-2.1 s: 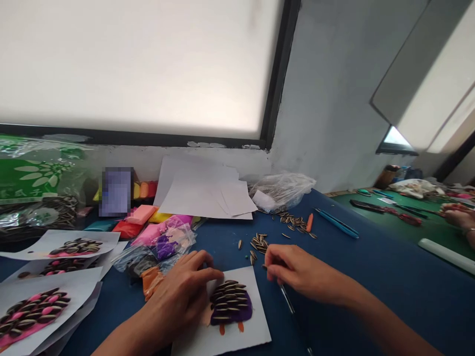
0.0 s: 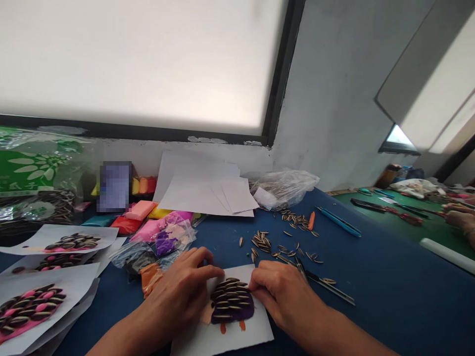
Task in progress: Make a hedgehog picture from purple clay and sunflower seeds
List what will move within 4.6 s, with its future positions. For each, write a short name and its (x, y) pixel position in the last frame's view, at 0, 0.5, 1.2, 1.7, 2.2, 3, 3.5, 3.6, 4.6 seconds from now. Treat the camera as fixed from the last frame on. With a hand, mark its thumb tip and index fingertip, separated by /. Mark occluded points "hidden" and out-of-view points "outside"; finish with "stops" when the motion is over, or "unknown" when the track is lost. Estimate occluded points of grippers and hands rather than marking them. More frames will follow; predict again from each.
striped sunflower seed: hidden hidden hidden (263, 262) (261, 273) (259, 295) (251, 296) stops
right hand: (254, 287)/(252, 300) (255, 291)/(251, 300) (265, 256)/(251, 253) (269, 261)/(265, 267) (275, 270)/(271, 280) (265, 291)/(267, 306) (260, 294)/(257, 306) stops

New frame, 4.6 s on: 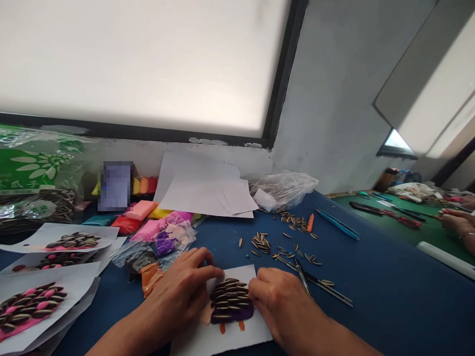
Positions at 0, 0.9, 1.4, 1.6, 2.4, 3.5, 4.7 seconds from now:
striped sunflower seed: hidden hidden (264, 255) (267, 261) (263, 267) (260, 304) (250, 303)
right hand: (259, 295)/(257, 310) (271, 253)/(263, 252) (272, 256)/(264, 256) (274, 263)/(265, 262) (267, 268)/(262, 272) (273, 299)/(269, 314) (260, 301)/(258, 314)

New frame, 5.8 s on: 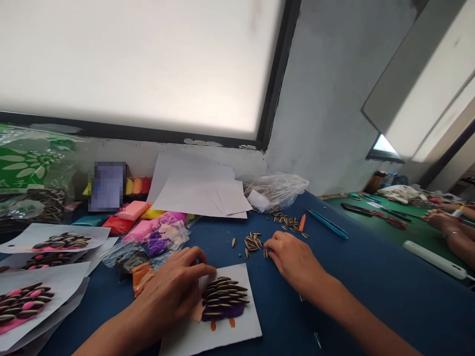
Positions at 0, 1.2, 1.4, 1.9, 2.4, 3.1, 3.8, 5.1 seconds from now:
striped sunflower seed: (265, 252) (259, 266) (253, 280) (235, 320) (231, 314) (227, 314) (227, 314) (230, 307)
right hand: (272, 251)/(267, 257) (263, 264)/(255, 272) (258, 279)/(242, 281) (246, 321)/(245, 327) (245, 312)/(235, 321) (243, 309)/(238, 320) (240, 314)/(233, 321) (255, 261)/(249, 262)

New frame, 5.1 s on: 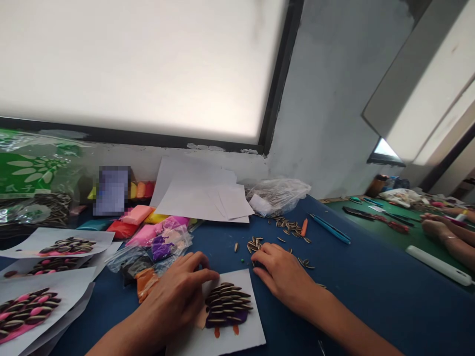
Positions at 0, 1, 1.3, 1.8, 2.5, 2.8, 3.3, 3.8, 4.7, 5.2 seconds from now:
striped sunflower seed: hidden (259, 258) (258, 279) (256, 294) (250, 308) (246, 306) stops
left hand: (195, 289)/(221, 283) (196, 286)/(220, 281) (196, 283)/(216, 276) (203, 271)/(203, 285) (201, 266)/(213, 268) (207, 273)/(213, 281) (208, 272)/(213, 281) (208, 272)/(213, 284) (204, 273)/(215, 276) (190, 264)/(205, 260)
right hand: (258, 267)/(251, 267) (265, 262)/(262, 266) (265, 280)/(266, 289) (266, 293)/(258, 305) (261, 301)/(258, 318) (254, 302)/(254, 319) (251, 302)/(251, 319) (253, 305)/(249, 319) (264, 289)/(263, 300) (268, 267)/(263, 278)

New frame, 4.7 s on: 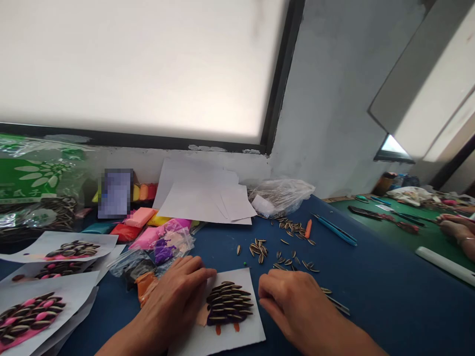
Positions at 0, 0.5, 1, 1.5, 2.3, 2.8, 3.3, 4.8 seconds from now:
small clear bag of purple clay: (164, 251) (164, 251) (164, 251) (164, 251) (164, 251) (164, 251) (164, 251) (202, 251)
left hand: (206, 277)/(217, 280) (192, 268)/(207, 264) (189, 273)/(207, 269) (186, 273)/(206, 268) (187, 278)/(205, 270) (187, 278)/(205, 270) (185, 270)/(205, 265) (202, 247)/(206, 249)
right hand: (267, 295)/(266, 306) (271, 271)/(266, 282) (264, 273)/(264, 286) (266, 276)/(261, 286) (264, 274)/(246, 259) (259, 265)/(246, 266) (260, 251)/(257, 261) (259, 255)/(255, 265)

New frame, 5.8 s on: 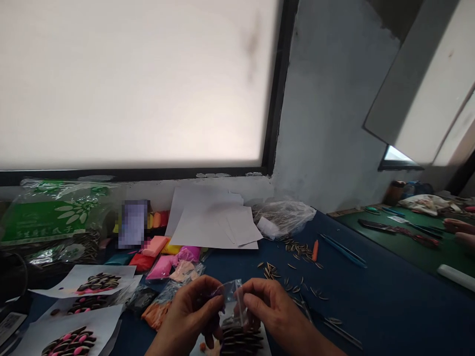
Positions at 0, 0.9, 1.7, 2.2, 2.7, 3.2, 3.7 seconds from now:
small clear bag of purple clay: (227, 299) (229, 301) (231, 302) (232, 308) (232, 308) (232, 303) (229, 306)
left hand: (228, 292)/(223, 298) (223, 291)/(227, 286) (231, 307)/(227, 289) (232, 303)/(230, 303) (234, 303)/(227, 308) (232, 306)/(231, 298) (238, 308)/(229, 307)
right hand: (237, 297)/(232, 308) (245, 295)/(251, 300) (244, 307)/(240, 312) (235, 317)/(235, 320) (240, 318)/(236, 327) (243, 311)/(239, 322) (241, 320)/(239, 327)

